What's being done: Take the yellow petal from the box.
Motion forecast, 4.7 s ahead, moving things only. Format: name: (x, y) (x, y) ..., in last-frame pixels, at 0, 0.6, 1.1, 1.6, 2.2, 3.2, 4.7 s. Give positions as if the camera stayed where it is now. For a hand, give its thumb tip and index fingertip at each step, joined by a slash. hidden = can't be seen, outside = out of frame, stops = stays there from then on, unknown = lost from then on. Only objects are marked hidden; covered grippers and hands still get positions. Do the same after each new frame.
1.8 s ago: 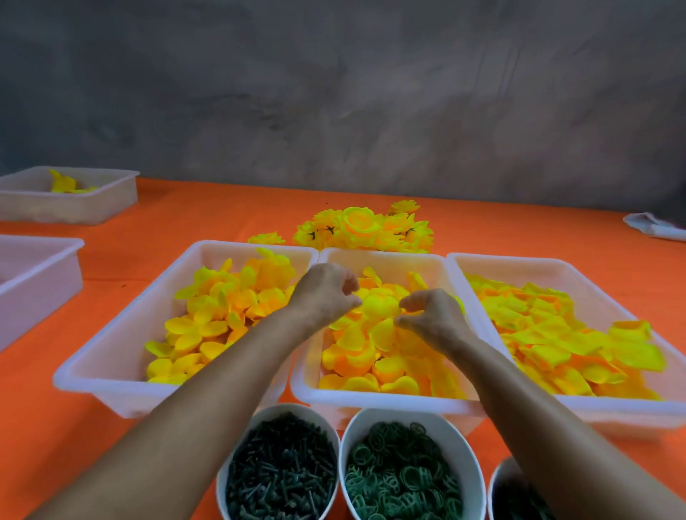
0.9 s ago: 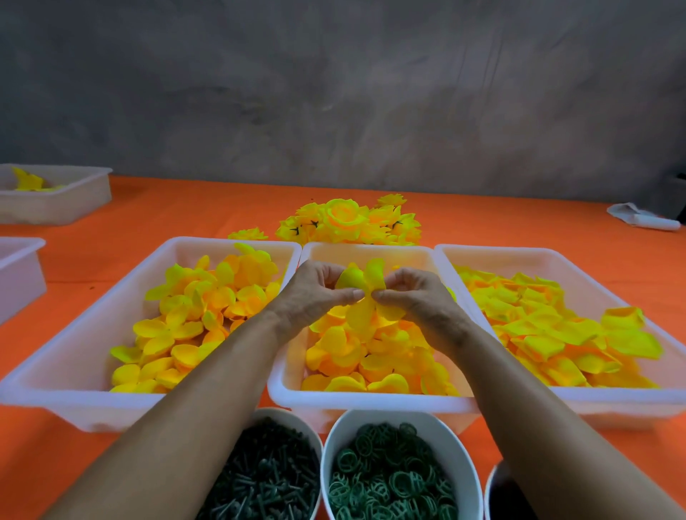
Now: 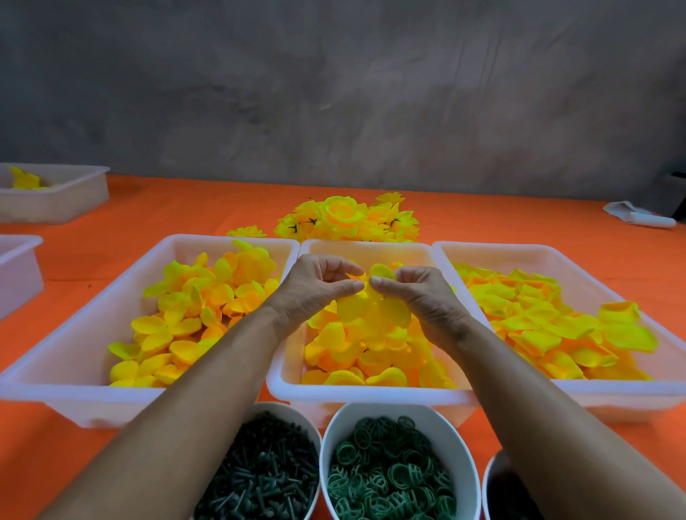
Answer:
yellow rounded fabric petal: (375, 298) (372, 266) (373, 279) (393, 285) (395, 280) (391, 293) (386, 298)
yellow rounded fabric petal: hidden hidden hidden (342, 321) (353, 287) (349, 290) (342, 298)
left hand: (363, 284)/(364, 271) (352, 280)/(351, 274) (359, 271)/(351, 246) (360, 324)/(352, 298) (348, 275)/(357, 274) (358, 275)/(357, 275) (351, 272)/(340, 279)
right hand: (368, 279)/(378, 291) (387, 269)/(376, 271) (369, 287)/(384, 269) (400, 273)/(397, 272) (403, 273)/(400, 268) (368, 272)/(372, 283) (372, 273)/(369, 278)

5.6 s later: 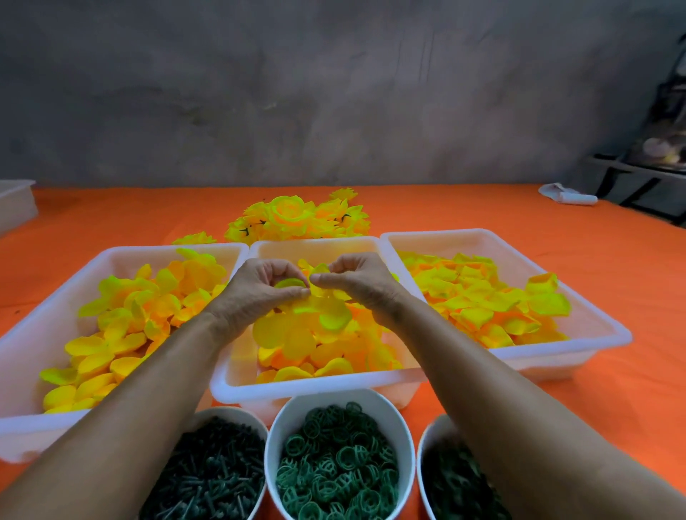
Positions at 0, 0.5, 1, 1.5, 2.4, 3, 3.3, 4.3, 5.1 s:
yellow rounded fabric petal: (325, 303) (342, 309) hidden hidden hidden hidden hidden hidden hidden
yellow rounded fabric petal: (283, 314) (296, 324) hidden hidden hidden hidden hidden hidden hidden
yellow four-lobed fabric petal: hidden hidden (500, 312) (460, 261) (413, 270) (428, 246) (385, 275) (400, 285) (397, 279)
left hand: (309, 292)/(309, 288) (323, 307)/(324, 297) (374, 275)/(363, 259) (414, 259)/(408, 262) (408, 273)/(404, 269) (388, 239)/(380, 251) (394, 262)/(393, 264) (395, 274)/(384, 267) (387, 260)/(373, 256)
right hand: (309, 281)/(326, 279) (361, 277)/(368, 264) (515, 314)/(487, 297) (476, 269)/(477, 269) (408, 279)/(423, 277) (433, 260)/(432, 252) (406, 284)/(400, 274) (406, 276)/(412, 277) (414, 272)/(417, 272)

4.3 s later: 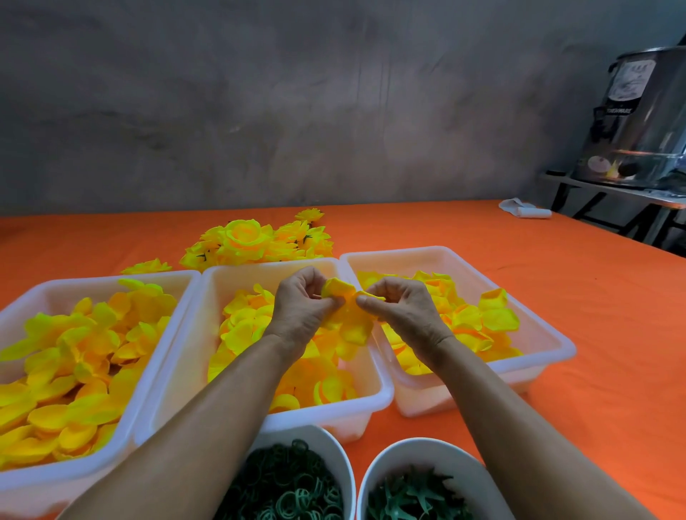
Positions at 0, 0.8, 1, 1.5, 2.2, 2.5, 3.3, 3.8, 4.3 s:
yellow four-lobed fabric petal: (349, 309) (345, 302) (349, 305) (349, 306) (362, 285) (364, 285) (426, 263) (412, 276) (374, 291)
left hand: (346, 297)/(333, 291) (337, 284)/(321, 281) (342, 284)/(329, 279) (348, 283)/(337, 277) (357, 289)/(353, 297) (358, 294)/(355, 296) (364, 306)/(372, 290) (366, 296)/(366, 285) (380, 315)/(372, 298)
right hand: (355, 300)/(361, 301) (363, 295)/(364, 296) (366, 300)/(376, 297) (361, 303)/(365, 303) (347, 313)/(373, 309) (371, 287)/(389, 292) (431, 268)/(429, 268) (398, 270)/(409, 282) (362, 278)/(384, 298)

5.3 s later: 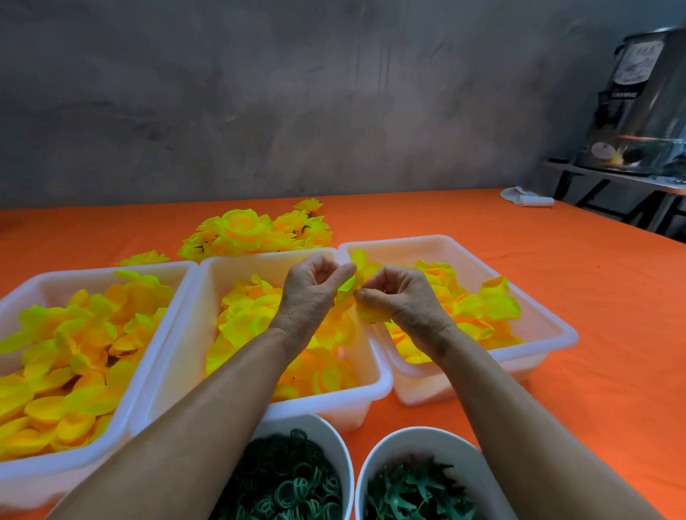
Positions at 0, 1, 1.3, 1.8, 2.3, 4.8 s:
yellow four-lobed fabric petal: (364, 284) (390, 266) (403, 260) (410, 256) (418, 248) (404, 253)
left hand: (354, 262)/(344, 275) (340, 266)/(340, 258) (347, 268)/(341, 270) (347, 267)/(341, 271) (342, 271)/(342, 274) (369, 274)/(367, 284)
right hand: (355, 296)/(365, 295) (393, 273)/(399, 252) (403, 261)/(409, 264) (409, 258)/(411, 261) (417, 254)/(417, 256) (393, 259)/(438, 231)

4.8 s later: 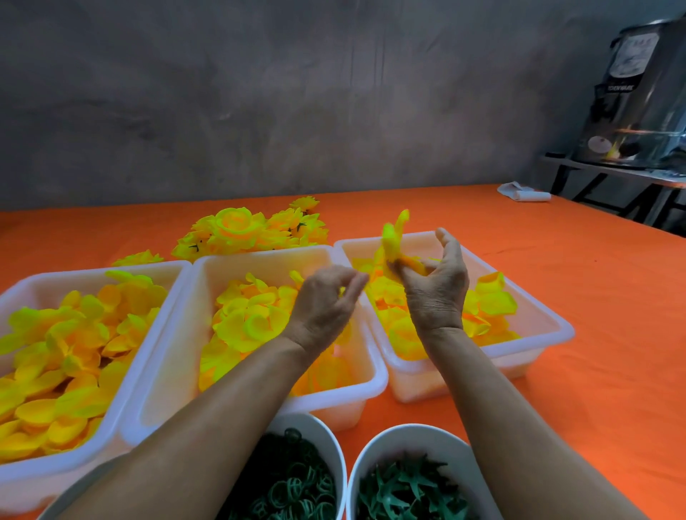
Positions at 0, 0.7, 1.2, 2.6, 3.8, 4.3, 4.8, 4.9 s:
yellow four-lobed fabric petal: (399, 249) (349, 264) (358, 269) (376, 269) (391, 271) (398, 273) hidden hidden
yellow four-lobed fabric petal: hidden hidden hidden (319, 261) (364, 265) hidden hidden hidden
left hand: (363, 271)/(361, 281) (338, 266)/(337, 253) (347, 269)/(332, 254) (285, 250)/(294, 253) (369, 295)/(371, 288) (353, 268)/(349, 263) (277, 253)/(280, 257) (241, 274)/(245, 276)
right hand: (388, 255)/(433, 226) (361, 275)/(356, 278) (361, 274)/(374, 286) (379, 265)/(381, 277) (376, 276)/(376, 274) (407, 288)/(408, 296) (417, 291)/(430, 271) (414, 284)/(423, 263)

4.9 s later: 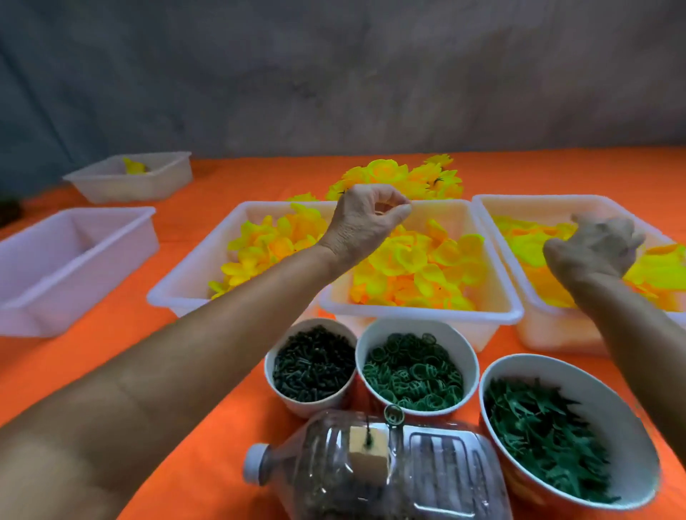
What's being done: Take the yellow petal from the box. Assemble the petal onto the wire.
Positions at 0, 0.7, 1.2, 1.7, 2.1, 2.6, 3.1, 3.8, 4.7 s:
small dark green plastic peg: hidden hidden (323, 363) (338, 315) (382, 312) (421, 355) (377, 391) (356, 389) (365, 390)
left hand: (403, 209)/(405, 211) (317, 374)/(324, 358) (314, 358)/(315, 357) (339, 321)/(337, 335) (336, 332)/(337, 329) (374, 413)/(372, 382) (371, 391)/(369, 382) (371, 410)/(368, 382) (368, 405)/(376, 384)
right hand: (560, 243)/(575, 224) (403, 298)/(392, 296) (385, 315)/(372, 315) (336, 324)/(333, 315) (381, 307)/(377, 310) (422, 364)/(419, 363) (383, 393)/(371, 396) (357, 396)/(347, 393) (367, 405)/(352, 369)

